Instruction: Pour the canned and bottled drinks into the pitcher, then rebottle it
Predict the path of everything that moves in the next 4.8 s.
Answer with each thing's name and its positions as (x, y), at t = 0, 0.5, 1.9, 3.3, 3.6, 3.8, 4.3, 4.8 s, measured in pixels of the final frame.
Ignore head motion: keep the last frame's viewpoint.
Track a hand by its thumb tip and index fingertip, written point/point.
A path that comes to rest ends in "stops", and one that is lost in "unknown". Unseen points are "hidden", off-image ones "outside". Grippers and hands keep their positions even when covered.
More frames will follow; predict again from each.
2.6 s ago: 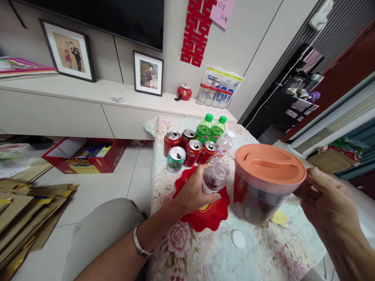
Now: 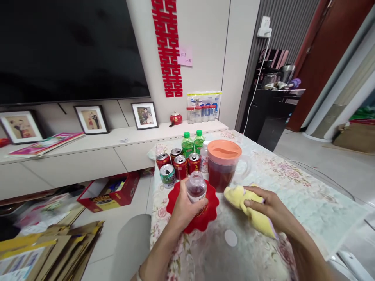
white bottle cap: (231, 237) (231, 237) (197, 178) (198, 177) (197, 177) (196, 178) (195, 180) (197, 178)
yellow cloth: (249, 208) (242, 221) (245, 221) stops
right hand: (244, 199)/(239, 191) (242, 207)/(237, 194) (205, 181)/(192, 180) (195, 182)/(198, 176) unknown

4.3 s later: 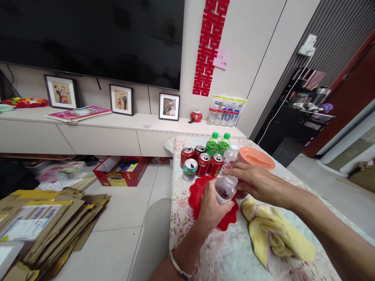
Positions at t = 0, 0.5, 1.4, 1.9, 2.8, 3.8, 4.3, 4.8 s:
clear plastic bottle of dark drink: (225, 189) (226, 189) (226, 190) (226, 189) (224, 191) (218, 189) (221, 191) (217, 193)
white bottle cap: (231, 180) (231, 179) (232, 180) (232, 179) (229, 180) (227, 180) (226, 181) (221, 181)
yellow cloth: (274, 229) (274, 229) (274, 229) (274, 229) (270, 228) (244, 213) (243, 209) (247, 217)
left hand: (230, 202)/(220, 181) (230, 203)/(221, 182) (231, 203)/(222, 182) (231, 204)/(222, 182) (231, 202)/(220, 182) (226, 194)/(219, 181) (232, 199)/(223, 183) unknown
right hand: (235, 181)/(224, 181) (229, 184)/(228, 176) (230, 184)/(224, 180) (228, 182)/(227, 180) (259, 237)/(256, 232) (231, 176)/(227, 176) (236, 171)/(229, 173) (227, 198)/(224, 194)

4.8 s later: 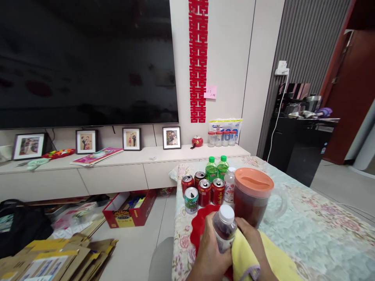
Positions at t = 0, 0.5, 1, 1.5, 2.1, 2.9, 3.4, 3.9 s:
clear plastic bottle of dark drink: (220, 226) (216, 228) (218, 229) (222, 234) (218, 230) (217, 228) (216, 227) (218, 231)
yellow cloth: (255, 256) (256, 271) (259, 267) (260, 271) (249, 261) (255, 265) (259, 267) (260, 267)
right hand: (232, 231)/(229, 226) (235, 221)/(230, 221) (237, 222)/(233, 222) (236, 233)/(229, 237) (236, 223)/(227, 217) (235, 233)/(228, 221) (233, 227)/(231, 229) (238, 227)/(234, 226)

